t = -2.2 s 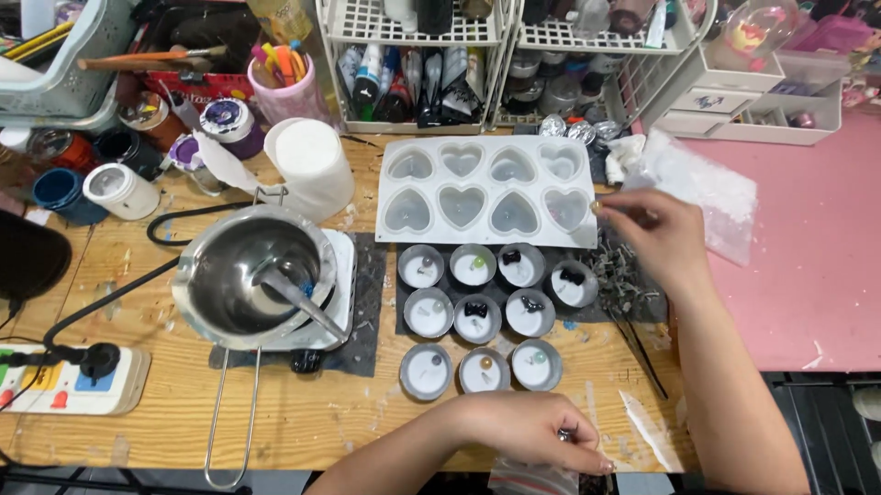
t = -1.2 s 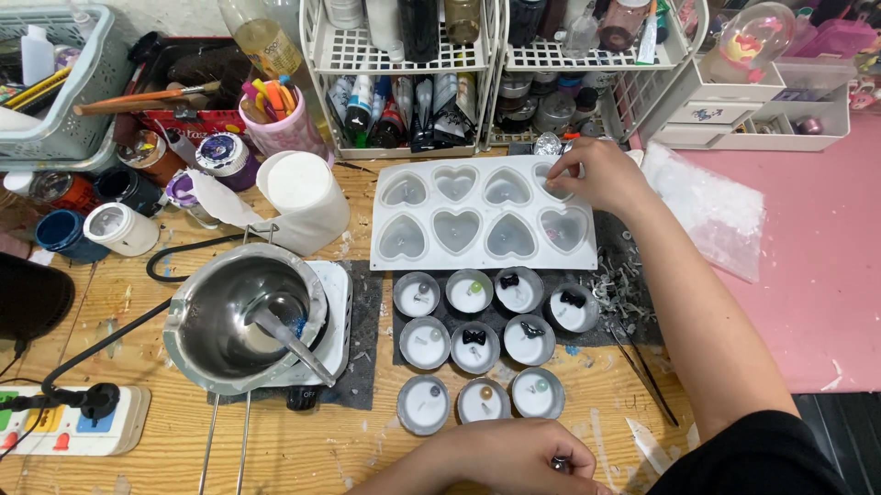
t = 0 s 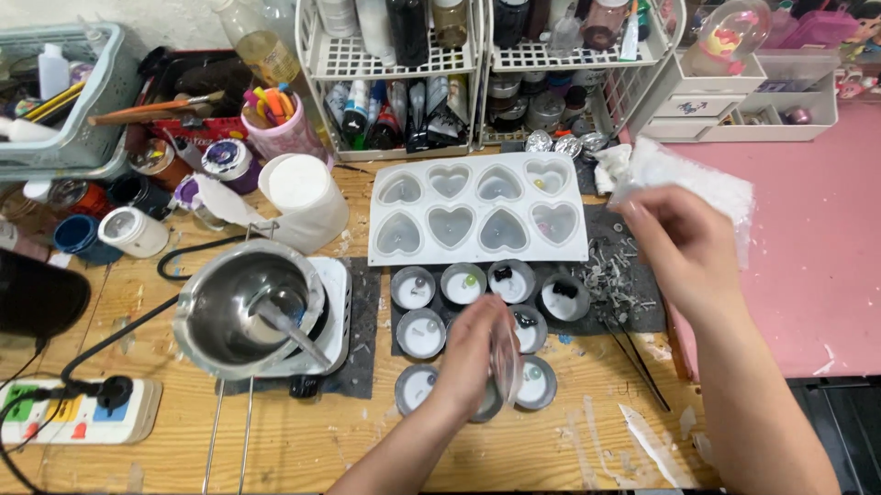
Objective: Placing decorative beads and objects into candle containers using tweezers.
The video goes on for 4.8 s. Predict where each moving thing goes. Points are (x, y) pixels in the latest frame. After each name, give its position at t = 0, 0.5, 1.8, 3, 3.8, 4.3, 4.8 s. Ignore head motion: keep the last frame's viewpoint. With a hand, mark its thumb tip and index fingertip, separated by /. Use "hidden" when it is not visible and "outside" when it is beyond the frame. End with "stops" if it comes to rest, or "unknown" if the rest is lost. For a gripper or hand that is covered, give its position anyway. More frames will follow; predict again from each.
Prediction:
small clear zip bag of beads with red seal: (504, 357) (539, 306) (561, 313) (554, 319) (558, 336) (542, 311) (475, 284)
clear round bead: hidden hidden hidden hidden (559, 320) (601, 292) (588, 289)
left hand: (502, 310)/(513, 317) (514, 300)/(509, 284) (521, 311)/(526, 304) (524, 311)/(521, 297) (550, 344)/(537, 319) (526, 314)/(527, 297) (470, 281)/(475, 261)
right hand: (622, 217)/(620, 214) (575, 320)/(574, 303) (616, 317)/(584, 307) (562, 331)/(556, 305) (574, 333)/(569, 313) (600, 308)/(606, 288) (595, 299)/(590, 280)

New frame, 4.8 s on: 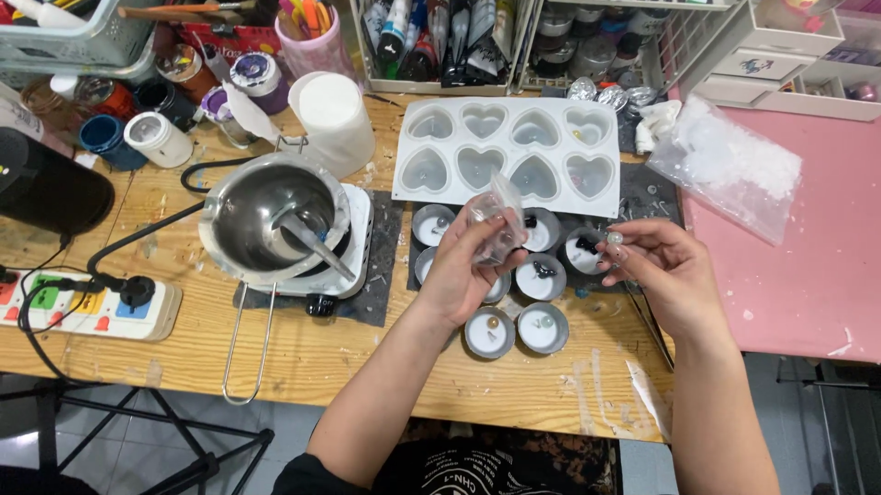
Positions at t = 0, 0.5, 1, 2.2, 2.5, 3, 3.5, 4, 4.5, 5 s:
small clear zip bag of beads with red seal: (498, 223) (458, 225) (437, 227) (484, 281) (477, 275) (466, 262) stops
clear round bead: (614, 239) (610, 248) (607, 244) (599, 227) (606, 224) (621, 222) (593, 242) (585, 247) (581, 248) hidden
left hand: (494, 218)/(500, 200) (459, 223)/(470, 206) (439, 219)/(445, 205) (486, 268)/(499, 258) (479, 265)/(491, 254) (468, 254)/(474, 252) stops
right hand: (619, 250)/(617, 230) (614, 250)/(610, 239) (610, 249)/(609, 234) (606, 241)/(610, 219) (612, 238)/(616, 218) (625, 234)/(633, 211) (603, 250)/(602, 234) (595, 253)/(591, 242) (593, 254)/(589, 246) (606, 273)/(590, 253)

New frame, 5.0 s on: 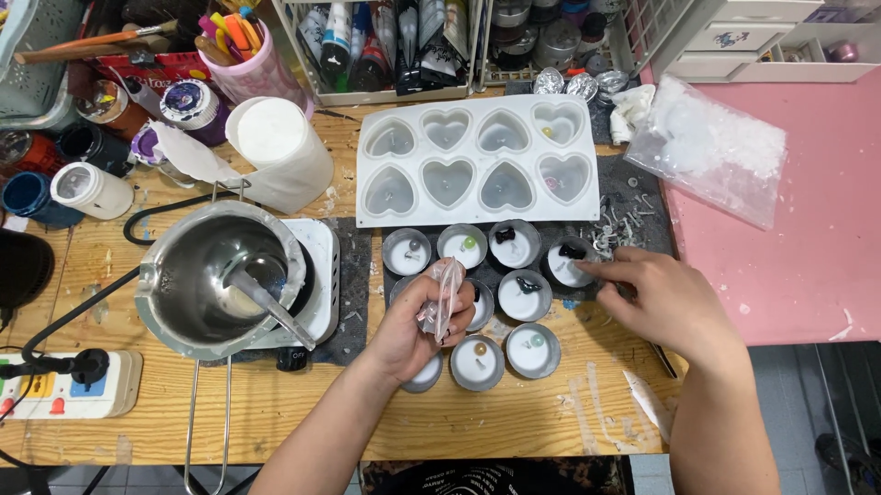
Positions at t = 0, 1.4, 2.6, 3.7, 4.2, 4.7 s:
small clear zip bag of beads with red seal: (442, 300) (508, 291) (513, 294) (534, 295) (526, 301) (530, 305)
left hand: (444, 290)/(450, 291) (486, 292)/(481, 273) (497, 311)/(489, 274) (501, 315)/(503, 281) (478, 292)/(501, 285) (481, 304)/(497, 293)
right hand: (602, 291)/(582, 268) (578, 310)/(571, 288) (575, 296)/(566, 268) (590, 293)/(563, 290) (570, 315)/(549, 296) (561, 318)/(546, 295)

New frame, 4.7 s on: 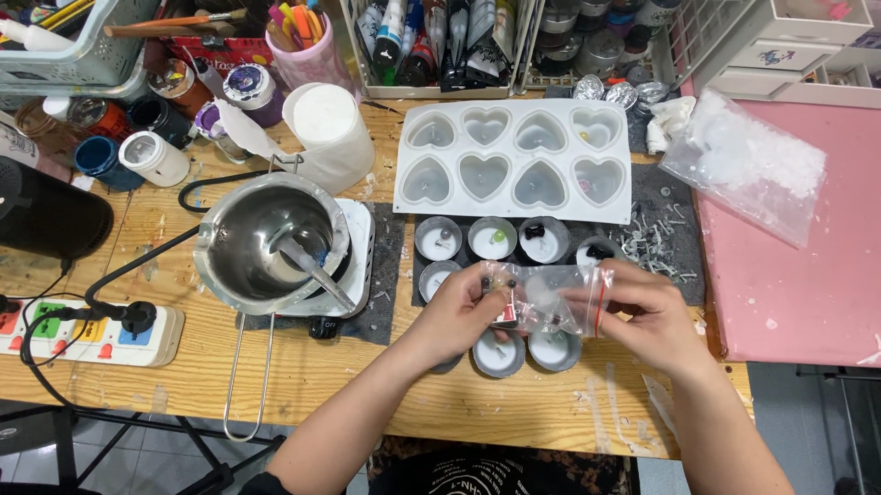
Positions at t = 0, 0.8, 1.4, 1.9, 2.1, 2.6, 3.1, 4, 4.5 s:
small clear zip bag of beads with red seal: (553, 300) (551, 301) (547, 305) (545, 305) (547, 306) (548, 310) (556, 311) (454, 261) (454, 261)
small dark bead: hidden hidden hidden hidden hidden hidden hidden (581, 259) (545, 232)
left hand: (506, 295)/(521, 286) (512, 279)/(523, 289) (508, 278)/(519, 284) (514, 286)/(517, 286) (515, 289)/(520, 288) (521, 296)/(522, 288) (517, 288)/(521, 284) (430, 251)/(441, 228) (432, 251)/(445, 232)
right hand: (584, 315)/(571, 291) (565, 311)/(559, 286) (553, 314)/(541, 284) (548, 310)/(542, 286) (551, 310)/(544, 290) (545, 314)/(542, 295) (553, 320)/(551, 302) (593, 267)/(589, 252) (554, 240)/(554, 230)

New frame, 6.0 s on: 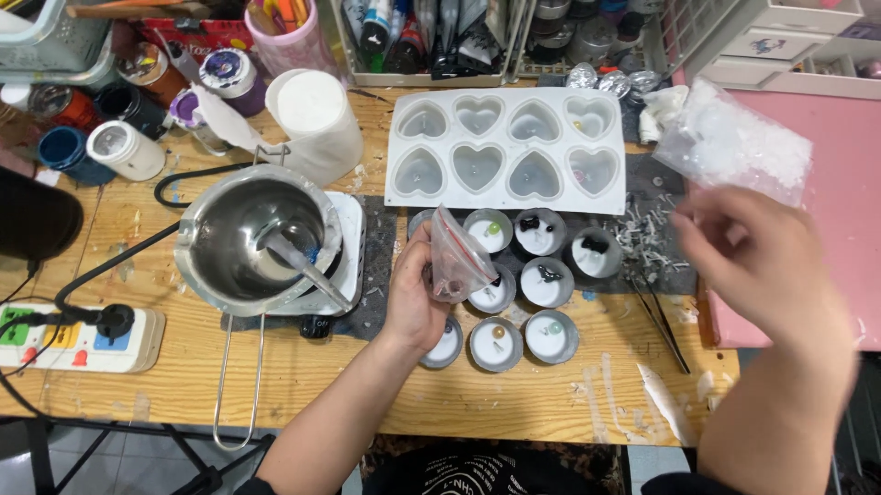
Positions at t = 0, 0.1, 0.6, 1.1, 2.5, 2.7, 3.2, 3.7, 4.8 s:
small clear zip bag of beads with red seal: (458, 257) (451, 265) (473, 294) (514, 337) (794, 250) (798, 237) (771, 223) (751, 215) (751, 215)
dark metal tweezers: (661, 326) (661, 326) (677, 331) (712, 328) outside outside (844, 181) (879, 191) (592, 235)
left hand: (435, 253)/(445, 237) (433, 249)/(447, 232) (453, 264)/(475, 267) (530, 321)/(544, 324) (633, 352)/(637, 322) (634, 360)/(640, 345) (648, 400)/(656, 385) (642, 421)/(638, 404) (625, 455)/(637, 440)
right hand: (679, 230)/(682, 216) (691, 279)/(705, 269) (672, 344)/(686, 338) (717, 347)/(720, 329) outside (847, 212)/(850, 212) (814, 175)/(837, 171) (863, 168)/(824, 184) (578, 246)/(585, 227)

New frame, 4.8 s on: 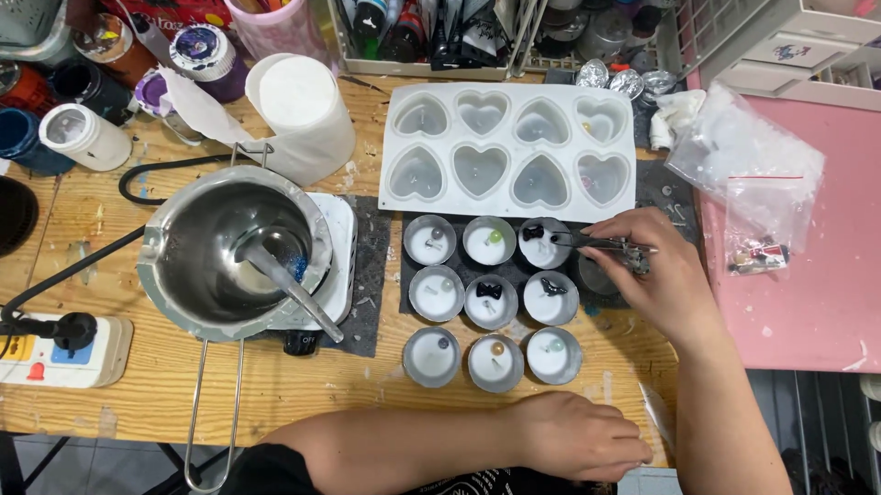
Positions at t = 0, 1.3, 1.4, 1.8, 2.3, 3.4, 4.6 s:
dark metal tweezers: (603, 242) (602, 241) (606, 241) (655, 233) (646, 232) (648, 222) (658, 221)
left hand: (625, 473)/(637, 457) (625, 465)/(634, 450) (626, 467)/(635, 451) (656, 484)/(667, 466) (526, 267)/(528, 237) (532, 289)/(520, 279) (525, 291)/(513, 282)
right hand: (589, 255)/(599, 235) (587, 250)/(597, 235) (589, 251)/(600, 234) (626, 239)/(646, 225) (620, 237)/(638, 228) (621, 222)/(640, 218) (632, 223)/(649, 216)

